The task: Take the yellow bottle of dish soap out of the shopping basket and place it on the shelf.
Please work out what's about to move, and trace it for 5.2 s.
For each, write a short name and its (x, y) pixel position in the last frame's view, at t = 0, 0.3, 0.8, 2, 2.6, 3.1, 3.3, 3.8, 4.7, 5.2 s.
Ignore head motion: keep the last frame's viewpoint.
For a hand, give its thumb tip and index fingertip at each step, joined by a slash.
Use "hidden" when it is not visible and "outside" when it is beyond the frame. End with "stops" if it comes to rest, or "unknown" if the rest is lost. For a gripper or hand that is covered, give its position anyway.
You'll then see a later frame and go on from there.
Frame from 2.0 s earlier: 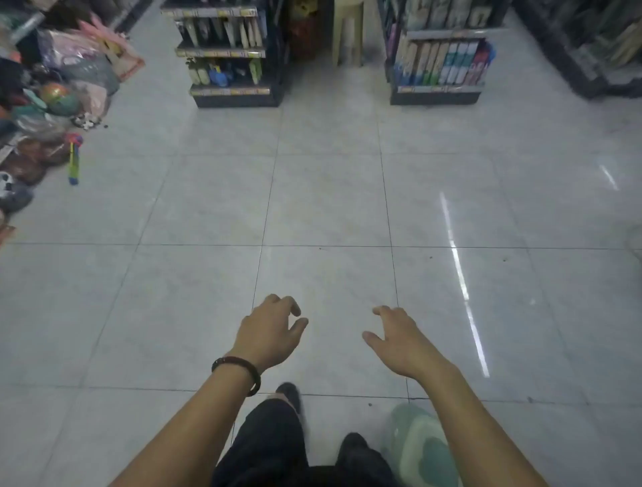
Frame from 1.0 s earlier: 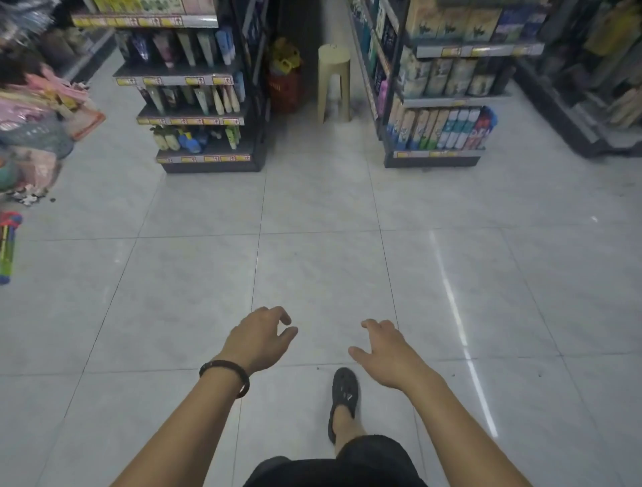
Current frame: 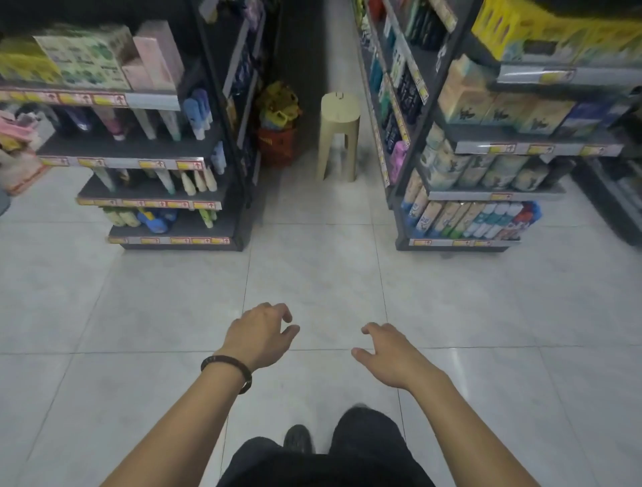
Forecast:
left hand: (297, 324)/(289, 320) (305, 229)/(296, 226) (303, 136)/(297, 139) (289, 36)/(287, 43) (277, 31)/(275, 35) (266, 37)/(266, 45) (269, 46)/(269, 54) (277, 77)/(272, 82) (283, 84)/(270, 86) (276, 70)/(266, 81)
right hand: (354, 347)/(364, 326) (353, 239)/(362, 230) (339, 145)/(346, 148) (313, 46)/(317, 53) (290, 17)/(292, 23) (276, 33)/(277, 42) (279, 47)/(279, 54) (277, 76)/(269, 78) (284, 87)/(277, 86) (278, 77)/(271, 78)

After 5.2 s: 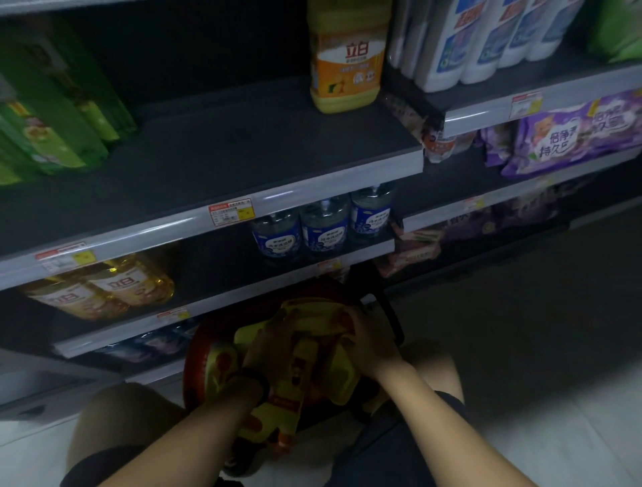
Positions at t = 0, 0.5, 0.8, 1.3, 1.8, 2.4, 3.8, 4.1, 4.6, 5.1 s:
yellow dish soap jug with yellow label: (315, 321) (290, 309) (216, 278) outside hidden outside hidden hidden hidden hidden
yellow dish soap jug with yellow label: (284, 390) (284, 390) (284, 390) (284, 390) (284, 390) (284, 390) (284, 390) (284, 390) (276, 387) (272, 384)
left hand: (316, 328)/(299, 306) (254, 291)/(254, 286) (113, 235)/(112, 217) unknown
right hand: (333, 331)/(340, 308) (298, 324)/(310, 273) (243, 312)/(245, 241) unknown

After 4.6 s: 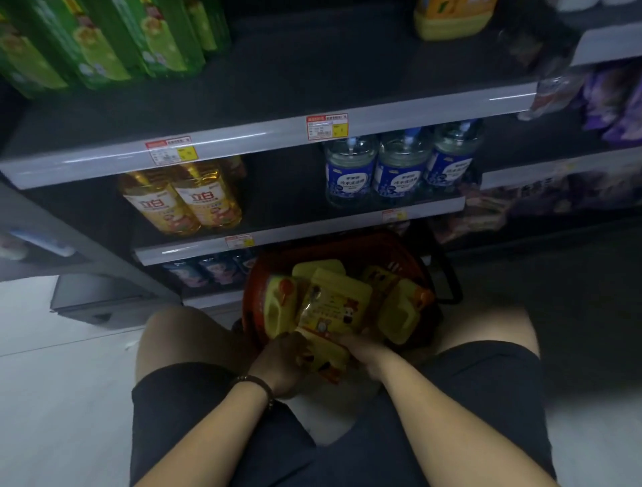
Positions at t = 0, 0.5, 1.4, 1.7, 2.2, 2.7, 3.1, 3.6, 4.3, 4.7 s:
yellow dish soap jug with yellow label: (332, 319) (325, 321) (319, 290) (274, 152) outside outside outside outside outside outside
left hand: (322, 360)/(316, 341) (308, 394)/(308, 354) (305, 255)/(303, 233) (213, 31)/(216, 18) unknown
right hand: (320, 329)/(343, 323) (327, 318)/(346, 315) (339, 307)/(348, 264) (293, 201)/(314, 94) unknown

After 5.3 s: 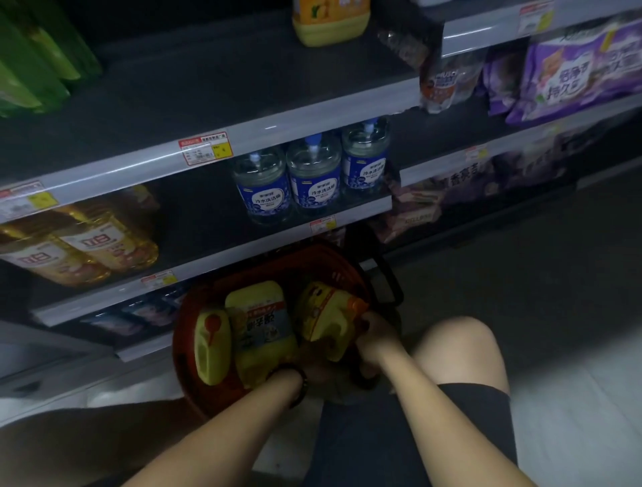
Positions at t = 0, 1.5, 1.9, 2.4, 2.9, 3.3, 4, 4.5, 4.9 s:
yellow dish soap jug with yellow label: (329, 318) (116, 160) outside outside outside outside outside stops
yellow dish soap jug with blue label: (213, 344) (213, 344) (213, 344) (213, 344) (213, 344) (213, 344) (213, 344) (198, 348) (193, 346)
right hand: (361, 334)/(361, 318) (39, 197)/(81, 84) unknown

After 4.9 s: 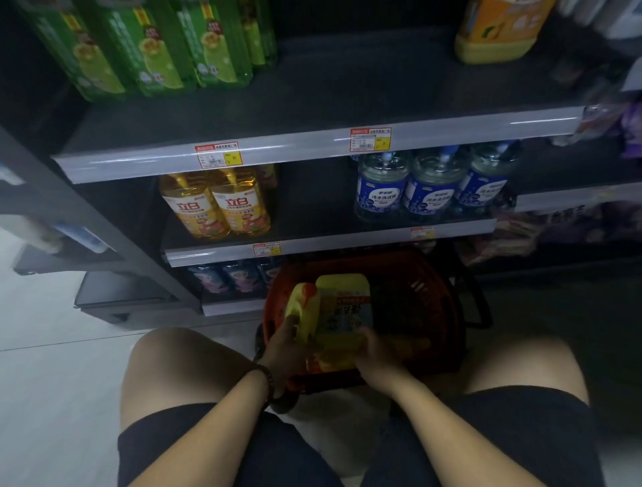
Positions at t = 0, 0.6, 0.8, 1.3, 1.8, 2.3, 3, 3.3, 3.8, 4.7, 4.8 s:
yellow dish soap jug with blue label: (302, 313) (304, 298) (320, 259) (447, 19) outside outside outside outside stops
left hand: (319, 346)/(311, 323) (288, 294)/(280, 279) (295, 239)/(289, 223) outside outside outside outside outside (329, 295)/(331, 294) (342, 356)/(329, 340) (350, 363)/(320, 339)
right hand: (351, 354)/(350, 333) (353, 337)/(356, 307) (342, 290)/(355, 244) (469, 62)/(478, 2) outside outside outside outside (373, 277)/(375, 271) (364, 339)/(370, 324) (361, 338)/(376, 321)

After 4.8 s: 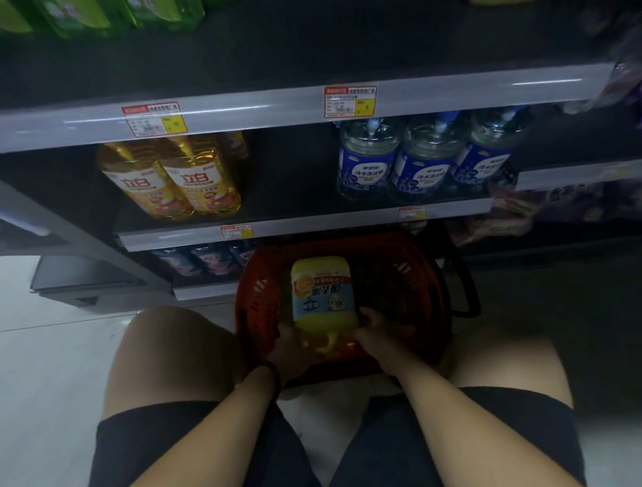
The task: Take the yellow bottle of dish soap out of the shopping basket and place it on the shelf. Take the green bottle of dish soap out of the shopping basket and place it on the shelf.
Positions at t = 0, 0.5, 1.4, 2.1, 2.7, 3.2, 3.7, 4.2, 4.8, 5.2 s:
yellow dish soap jug with blue label: (324, 300) (326, 293) (339, 267) outside outside outside outside outside hidden hidden
left hand: (328, 359)/(298, 329) (311, 327)/(305, 299) (304, 193)/(297, 182) unknown
right hand: (341, 330)/(358, 310) (354, 298)/(349, 297) (354, 277)/(371, 206) unknown

